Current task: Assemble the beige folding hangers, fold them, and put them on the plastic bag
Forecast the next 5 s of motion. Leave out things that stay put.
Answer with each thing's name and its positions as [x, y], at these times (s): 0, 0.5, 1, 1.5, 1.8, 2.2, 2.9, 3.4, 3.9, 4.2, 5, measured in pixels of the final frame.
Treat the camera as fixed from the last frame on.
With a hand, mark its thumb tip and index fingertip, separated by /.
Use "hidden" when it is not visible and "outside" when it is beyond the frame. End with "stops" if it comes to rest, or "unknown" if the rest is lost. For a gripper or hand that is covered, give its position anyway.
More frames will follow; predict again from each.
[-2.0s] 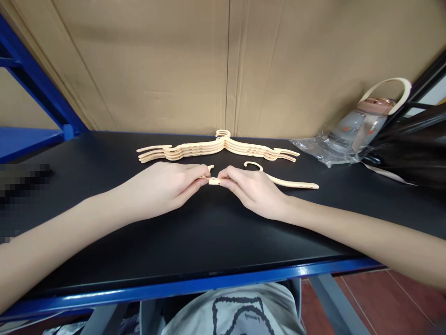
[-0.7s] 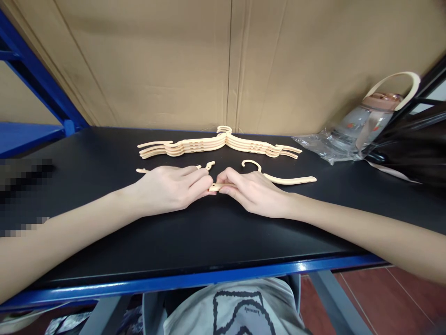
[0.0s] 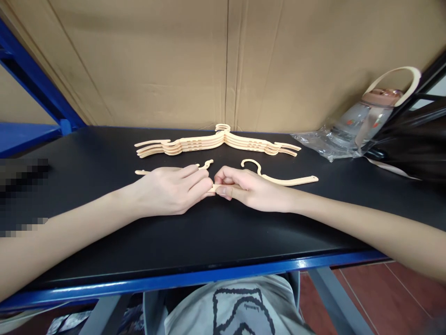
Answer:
beige folding hanger: [263, 177] [267, 178] [268, 178] [265, 177] [251, 177] [248, 178] [237, 177] [233, 175] [233, 175] [233, 176] [227, 174]
beige hanger end piece: [142, 173] [197, 184] [164, 174] [189, 181] [181, 178] [174, 177] [173, 176] hidden hidden hidden [117, 187]
beige hanger end piece: [205, 166] [205, 166] [205, 166] [205, 166] [205, 166] [205, 166] [205, 166] [205, 166] [202, 167] [202, 170] [215, 160]
left hand: [208, 189]/[199, 193] [213, 186]/[206, 190] [212, 186]/[210, 189] [216, 182]/[208, 185] [204, 182]/[193, 189] [197, 182]/[191, 185] [192, 182]/[186, 179] [192, 187]/[185, 183] [198, 170]/[206, 166] [200, 173]/[204, 170] [203, 162]/[219, 149]
right hand: [215, 188]/[222, 192] [215, 184]/[221, 189] [213, 183]/[221, 188] [222, 188]/[222, 183] [223, 190]/[218, 188] [223, 187]/[221, 186] [220, 190]/[210, 185] [220, 191]/[210, 185] [220, 193]/[208, 187] [220, 194]/[208, 188] [223, 192]/[198, 178]

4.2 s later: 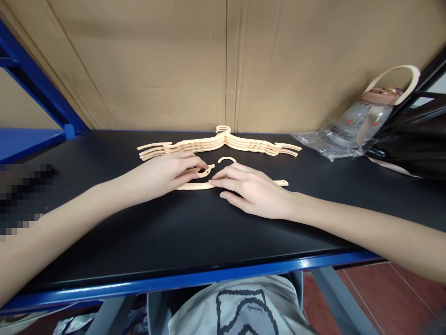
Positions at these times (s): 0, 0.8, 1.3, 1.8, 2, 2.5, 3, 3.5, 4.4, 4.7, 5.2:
beige folding hanger: [234, 177] [229, 175] [226, 177] [227, 176] [222, 173] [206, 181] [206, 180] [205, 183] [205, 181] [205, 180] [202, 179]
beige hanger end piece: hidden [122, 190] [124, 189] [138, 189] [137, 191] [105, 201] [103, 199] [97, 199] [97, 197] [100, 192] [94, 192]
beige hanger end piece: [204, 172] [217, 162] [229, 153] [273, 145] [267, 147] [256, 162] [262, 164] [262, 167] [276, 169] [277, 171] [273, 173]
left hand: [201, 174]/[206, 172] [206, 164]/[221, 151] [209, 168]/[218, 146] [272, 191]/[281, 176] [260, 184]/[267, 182] [249, 181]/[251, 177] [255, 181]/[245, 184] [257, 179]/[245, 184] [258, 180]/[247, 184] [259, 182]/[247, 185] [259, 184]/[251, 181]
right hand: [222, 195]/[210, 189] [225, 193]/[200, 180] [233, 174]/[213, 171] [271, 147]/[265, 135] [265, 149]/[264, 154] [259, 162]/[258, 166] [261, 163]/[262, 165] [263, 170]/[259, 171] [261, 177]/[267, 177] [262, 180]/[267, 179] [256, 180]/[261, 180]

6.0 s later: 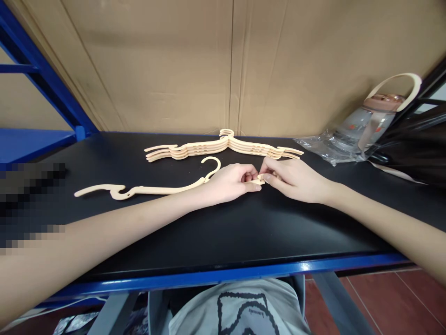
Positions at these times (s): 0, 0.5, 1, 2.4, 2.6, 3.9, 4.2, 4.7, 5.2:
beige folding hanger: [206, 179] [207, 178] [207, 179] [212, 178] [214, 177] [236, 129] [233, 115] [232, 118] [234, 130]
beige hanger end piece: [108, 188] [112, 185] [112, 184] [137, 167] [139, 167] hidden hidden hidden hidden
beige hanger end piece: [272, 175] [276, 175] [263, 179] [275, 181] [276, 181] [292, 146] [291, 146] [287, 134] hidden
left hand: [262, 188]/[253, 186] [261, 187]/[255, 187] [262, 185]/[254, 186] [267, 189]/[258, 182] [263, 191]/[262, 185] [189, 160]/[181, 164] [184, 142]/[176, 146] [191, 137]/[185, 138] [196, 141]/[191, 144]
right hand: [264, 176]/[266, 179] [267, 177]/[267, 178] [270, 179]/[271, 183] [258, 191]/[268, 190] [259, 193]/[269, 191] [280, 151]/[291, 156] [281, 153]/[286, 150] [280, 139]/[280, 135] [279, 142]/[276, 139]

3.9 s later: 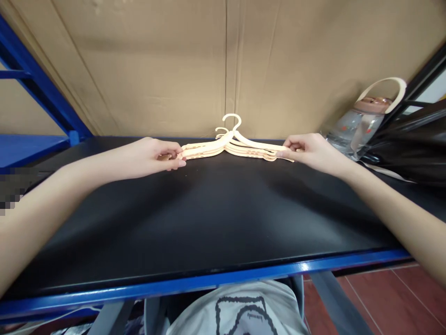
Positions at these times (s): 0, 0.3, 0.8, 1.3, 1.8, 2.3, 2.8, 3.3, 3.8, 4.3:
beige folding hanger: [231, 133] [228, 119] [228, 122] [231, 133] [226, 136] [226, 137] [225, 135] [224, 134] [225, 132] [226, 139]
beige hanger end piece: [286, 149] [286, 148] [282, 137] hidden hidden hidden hidden hidden hidden hidden
left hand: [186, 165]/[178, 169] [180, 147]/[172, 150] [187, 141]/[182, 143] [193, 145]/[187, 149] [190, 149]/[184, 151] [190, 157]/[184, 153] [186, 152]/[181, 152] [183, 154]/[180, 150] [180, 152]/[179, 146] [179, 152]/[177, 149]
right hand: [275, 154]/[286, 158] [276, 156]/[282, 153] [276, 142]/[276, 138] [275, 145]/[272, 142] [270, 149]/[269, 146] [270, 148]/[267, 146] [266, 146]/[263, 144] [271, 148]/[266, 144] [277, 141]/[273, 139] [281, 148]/[277, 146]

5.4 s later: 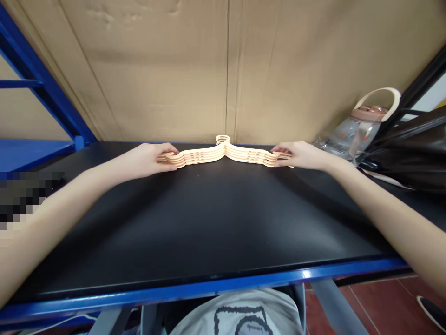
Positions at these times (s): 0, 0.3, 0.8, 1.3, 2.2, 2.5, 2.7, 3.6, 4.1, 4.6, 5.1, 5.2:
beige folding hanger: [226, 145] [226, 145] [226, 144] [226, 144] [226, 144] [227, 146] [226, 143] [236, 183] [236, 186] stops
beige hanger end piece: hidden hidden hidden hidden hidden hidden hidden [187, 169] [180, 199] [184, 193] [195, 196] [198, 196]
beige hanger end piece: hidden hidden hidden hidden hidden hidden hidden [301, 179] [298, 195] [294, 188] [278, 187] [273, 187]
left hand: [180, 167]/[177, 158] [180, 167]/[176, 159] [208, 168]/[207, 149] [219, 191]/[220, 171] [201, 165]/[207, 155] [191, 155]/[198, 147] [191, 153]/[196, 149] [216, 199]/[214, 199] [208, 182]/[202, 183] [193, 168]/[186, 171] [206, 175]/[206, 175] [208, 176]/[209, 175]
right hand: [273, 163]/[272, 154] [274, 163]/[275, 159] [260, 156]/[259, 144] [236, 196]/[232, 173] [247, 169]/[246, 154] [263, 153]/[255, 153] [265, 152]/[257, 152] [244, 191]/[257, 193] [253, 173]/[268, 175] [278, 169]/[299, 179] [265, 170]/[271, 174] [262, 172]/[266, 175]

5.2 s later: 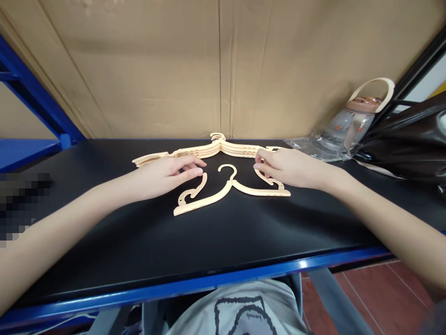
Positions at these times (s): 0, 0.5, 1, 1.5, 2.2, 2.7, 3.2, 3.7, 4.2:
beige folding hanger: [231, 182] [231, 183] [231, 186] [235, 202] [230, 197] [216, 192] [187, 179] [177, 175] [170, 178]
beige hanger end piece: [193, 193] [209, 190] [199, 200] hidden hidden hidden hidden hidden hidden
left hand: [202, 172]/[204, 171] [213, 196]/[218, 181] [209, 205]/[226, 189] [205, 196]/[224, 187] [213, 197]/[220, 183] [214, 207]/[220, 173] [194, 189]/[200, 171] [192, 178]/[193, 167] [181, 155]/[176, 151]
right hand: [258, 166]/[262, 169] [245, 198]/[242, 182] [255, 197]/[242, 192] [255, 178]/[250, 181] [250, 186]/[247, 189] [246, 179]/[243, 182] [247, 178]/[241, 177] [247, 177]/[240, 176] [261, 151]/[257, 146]

